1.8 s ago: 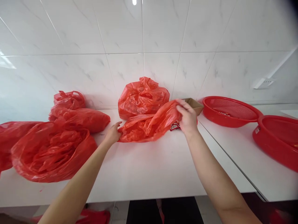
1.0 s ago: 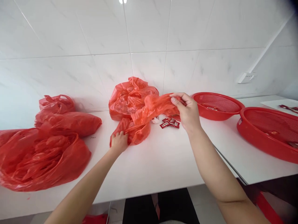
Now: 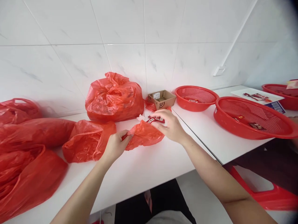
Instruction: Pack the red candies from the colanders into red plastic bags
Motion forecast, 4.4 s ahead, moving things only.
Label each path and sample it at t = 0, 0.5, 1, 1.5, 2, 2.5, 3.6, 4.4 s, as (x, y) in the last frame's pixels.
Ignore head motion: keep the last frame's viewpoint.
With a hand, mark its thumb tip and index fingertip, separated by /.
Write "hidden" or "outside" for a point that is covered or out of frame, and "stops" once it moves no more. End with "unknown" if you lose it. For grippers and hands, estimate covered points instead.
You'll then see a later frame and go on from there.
red plastic bag: (144, 134) (139, 134) (146, 133) (154, 143) (152, 164) (147, 167) (150, 148) (148, 148)
red plastic colander: (196, 98) (196, 98) (196, 98) (196, 98) (195, 97) (196, 86) (138, 87) (130, 90)
batch of red wrapped candies: (193, 100) (193, 100) (193, 100) (193, 100) (193, 100) (193, 90) (147, 116) (140, 120)
right hand: (157, 121)/(154, 116) (153, 140)/(148, 133) (156, 131)/(154, 124) (198, 109)/(198, 106) (195, 101)/(197, 102) (200, 91)/(202, 91) (173, 129)/(175, 121) (175, 124)/(176, 125)

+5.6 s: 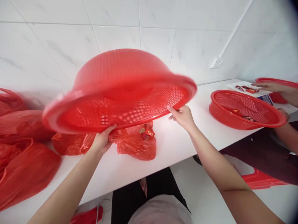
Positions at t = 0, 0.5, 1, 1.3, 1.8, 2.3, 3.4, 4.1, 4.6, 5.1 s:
red plastic bag: (135, 142) (134, 140) (133, 139) (133, 140) (134, 141) (134, 143) (138, 136) (130, 115) (127, 139) (125, 142)
red plastic colander: (122, 92) (189, 78) (193, 113) (245, 114) stops
batch of red wrapped candies: (147, 131) (147, 131) (147, 131) (147, 131) (143, 135) (142, 136) hidden hidden hidden hidden
left hand: (118, 125)/(117, 121) (123, 132)/(120, 121) (119, 138)/(122, 125) (117, 139)/(119, 128) (132, 147)/(134, 145) (131, 151)/(138, 151) (116, 149)/(115, 158) (76, 119)/(77, 115) (100, 106)/(109, 96) (122, 103)/(128, 115)
right hand: (169, 107)/(172, 113) (201, 98)/(206, 101) (218, 128)/(220, 135) (159, 140)/(161, 138) (146, 132)/(146, 130) (145, 137)/(143, 136) (162, 113)/(154, 115) (166, 80)/(165, 77) (151, 92)/(150, 90) (127, 111)/(126, 108)

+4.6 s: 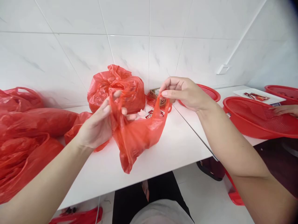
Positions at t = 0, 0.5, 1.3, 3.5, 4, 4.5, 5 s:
red plastic bag: (139, 137) (136, 140) (138, 139) (147, 137) (139, 133) (136, 136) (138, 140)
left hand: (116, 106)/(124, 98) (134, 104)/(138, 115) (126, 123)/(130, 123) (149, 127)/(150, 125) (140, 120)/(144, 121) (142, 128)/(141, 126) (144, 128)/(143, 127)
right hand: (161, 95)/(160, 93) (139, 111)/(138, 109) (143, 116)/(140, 121) (138, 119)/(135, 114) (144, 120)/(146, 118) (140, 134)/(137, 127) (140, 134)/(134, 129)

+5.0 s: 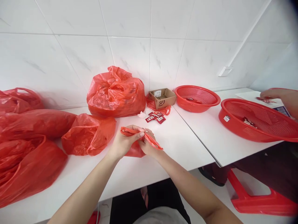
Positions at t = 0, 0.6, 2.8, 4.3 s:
red plastic bag: (137, 146) (139, 150) outside hidden
left hand: (144, 133)/(143, 132) (133, 136)/(137, 130) unknown
right hand: (139, 139)/(134, 133) (138, 141)/(139, 128) (91, 141)/(89, 143) (156, 144)/(143, 136)

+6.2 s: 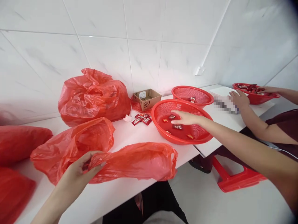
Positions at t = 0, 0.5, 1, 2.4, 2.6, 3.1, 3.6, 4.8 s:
red plastic bag: (134, 162) hidden hidden (139, 169) (139, 169) (140, 168) (138, 170) (121, 203)
handful of red wrapped candies: (169, 118) (166, 120) (163, 116) (139, 163) (139, 163) (139, 163) (139, 163) hidden
handful of red wrapped candies: (179, 128) (179, 128) (179, 128) (167, 131) (164, 129) (162, 117) (161, 114) hidden
right hand: (172, 124)/(170, 112) (166, 124)/(163, 119) (161, 117)/(161, 117) (168, 137)/(163, 129) (165, 135)/(162, 130) (162, 122)/(160, 118) (157, 123)/(158, 117) (89, 137)/(78, 137)

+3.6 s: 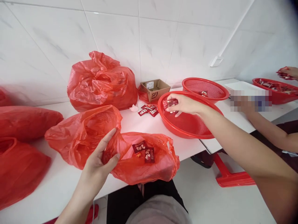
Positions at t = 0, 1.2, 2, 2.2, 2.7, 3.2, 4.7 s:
red plastic bag: (144, 157) (133, 188) (131, 150) (131, 153) (134, 141) (140, 149) (123, 147)
left hand: (122, 149)/(114, 130) (141, 136)/(135, 142) (126, 136)/(132, 137) (116, 130)/(124, 123) (109, 159)/(116, 154) (139, 123)/(135, 132) (119, 127)/(117, 127)
right hand: (165, 114)/(166, 107) (100, 118)/(89, 115) (129, 115)/(121, 118) (127, 125)/(119, 121) (146, 108)/(153, 114) (113, 109)/(126, 115) (125, 131)/(123, 131)

